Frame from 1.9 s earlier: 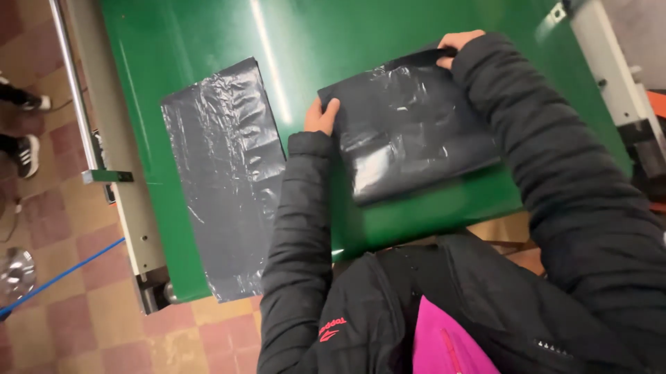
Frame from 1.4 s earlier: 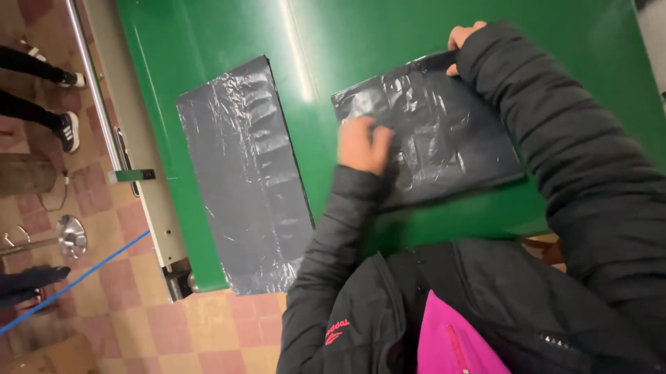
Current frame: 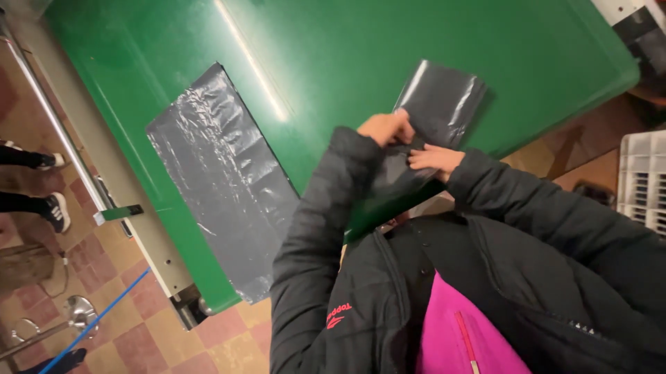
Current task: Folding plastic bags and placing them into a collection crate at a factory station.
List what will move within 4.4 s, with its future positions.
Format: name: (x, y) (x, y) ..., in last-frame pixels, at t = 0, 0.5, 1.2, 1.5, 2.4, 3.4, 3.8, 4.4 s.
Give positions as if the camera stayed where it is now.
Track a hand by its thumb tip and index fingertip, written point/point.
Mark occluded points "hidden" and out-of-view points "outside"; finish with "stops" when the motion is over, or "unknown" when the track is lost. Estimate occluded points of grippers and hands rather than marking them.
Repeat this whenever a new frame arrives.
dark gray plastic bag: (429, 123) (429, 103) (400, 126) stops
dark gray plastic bag: (224, 179) (224, 179) (240, 209) (237, 192) (251, 160) (240, 164) (240, 188) (236, 195)
left hand: (402, 118)/(408, 138) (388, 113)/(368, 110) (245, 297)/(238, 286) (214, 288)/(212, 280) (190, 154)/(190, 147) (217, 191)/(225, 179) (219, 198)/(228, 190) (227, 239)/(222, 239)
right hand: (428, 173)/(411, 160) (458, 122)/(462, 116) (321, 260)/(292, 259) (318, 212)/(313, 206) (238, 110)/(235, 92) (225, 122)/(221, 114) (250, 193)/(240, 196) (259, 220)/(242, 211)

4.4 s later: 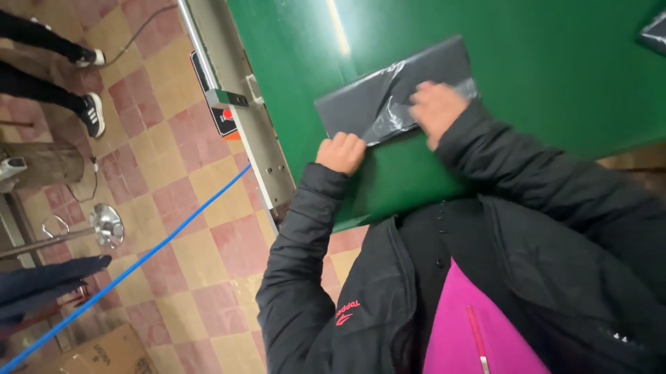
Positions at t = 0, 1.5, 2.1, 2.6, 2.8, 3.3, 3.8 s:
dark gray plastic bag: (390, 96) outside outside outside outside outside hidden
left hand: (362, 151)/(359, 148) outside outside outside outside outside (624, 157)/(659, 110)
right hand: (426, 128)/(412, 112) outside outside outside outside outside outside

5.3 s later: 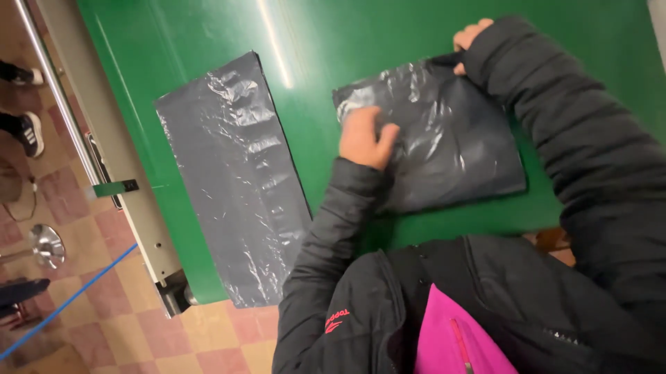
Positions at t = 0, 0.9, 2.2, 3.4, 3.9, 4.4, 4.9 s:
dark gray plastic bag: (432, 140) (435, 187) (467, 173) stops
dark gray plastic bag: (234, 182) (234, 182) (273, 201) (296, 150) (292, 164) (291, 161) (290, 176)
left hand: (387, 120)/(371, 105) (386, 220)/(382, 214) (312, 297)/(286, 279) (188, 131)/(184, 128) (181, 170)/(227, 155) (172, 197)/(197, 182) (173, 179)/(218, 171)
right hand: (455, 69)/(459, 47) (465, 205)/(458, 188) (343, 280)/(323, 275) (267, 105)/(270, 93) (249, 150)/(242, 147) (242, 151)/(240, 146) (275, 227)/(265, 229)

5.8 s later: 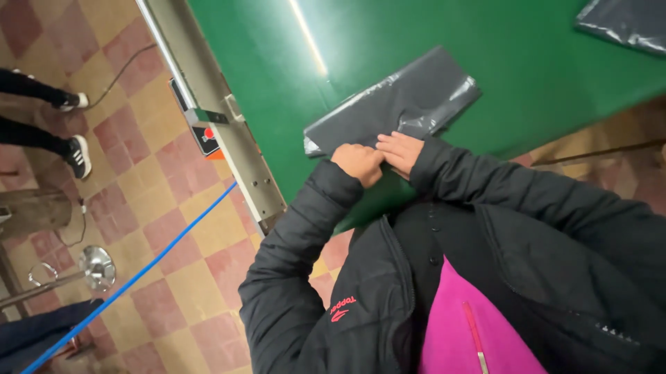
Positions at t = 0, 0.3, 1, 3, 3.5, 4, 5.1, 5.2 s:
dark gray plastic bag: (395, 106) (382, 103) (383, 101) outside hidden hidden hidden hidden
left hand: (374, 167)/(371, 163) (335, 154)/(335, 151) (343, 162)/(337, 158) outside (627, 125)/(634, 91) (624, 109)/(631, 102) outside outside
right hand: (391, 164)/(376, 149) (385, 149)/(368, 133) (372, 159)/(358, 132) outside unknown

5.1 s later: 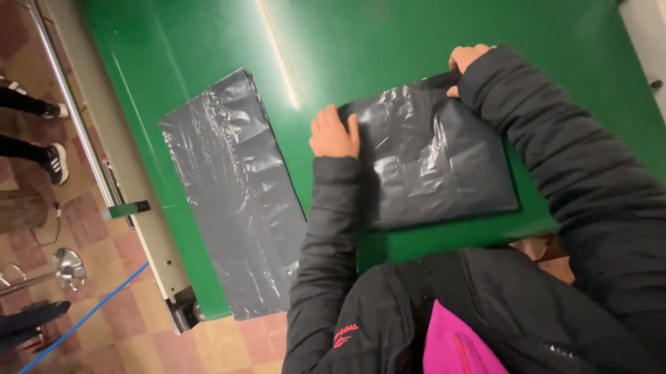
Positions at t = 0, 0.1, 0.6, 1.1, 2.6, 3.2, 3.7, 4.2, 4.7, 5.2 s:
dark gray plastic bag: (429, 154) (431, 159) (413, 190) (415, 197) (467, 168) stops
dark gray plastic bag: (235, 192) (235, 192) (235, 192) (235, 192) (257, 202) (279, 160) (274, 167) (268, 190) (281, 197) (306, 185)
left hand: (360, 120)/(345, 114) (382, 136)/(371, 125) (325, 165)/(367, 160) (381, 230)/(378, 226) (245, 316)/(243, 309) (180, 150)/(177, 148) (207, 171)/(221, 163) (184, 211)/(206, 198) (246, 256)/(246, 252) (253, 196)/(245, 194)
right hand: (450, 92)/(457, 65) (449, 94)/(455, 74) (473, 204)/(464, 200) (439, 224)/(433, 213) (334, 280)/(325, 276) (247, 115)/(248, 105) (255, 125)/(252, 109) (269, 226)/(258, 227) (267, 258)/(251, 250) (307, 206)/(309, 200)

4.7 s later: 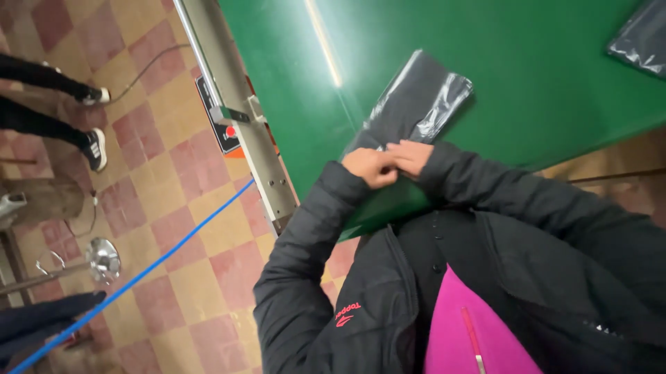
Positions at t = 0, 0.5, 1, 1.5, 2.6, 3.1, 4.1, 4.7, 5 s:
dark gray plastic bag: (411, 109) (429, 104) (631, 52) outside outside outside hidden hidden hidden
left hand: (389, 164)/(386, 162) (398, 93)/(383, 96) (611, 36)/(592, 25) outside outside outside (631, 174)/(646, 124) (618, 153)/(642, 90) (651, 126)/(658, 117)
right hand: (409, 169)/(392, 158) (447, 113)/(444, 111) outside outside outside outside outside outside outside

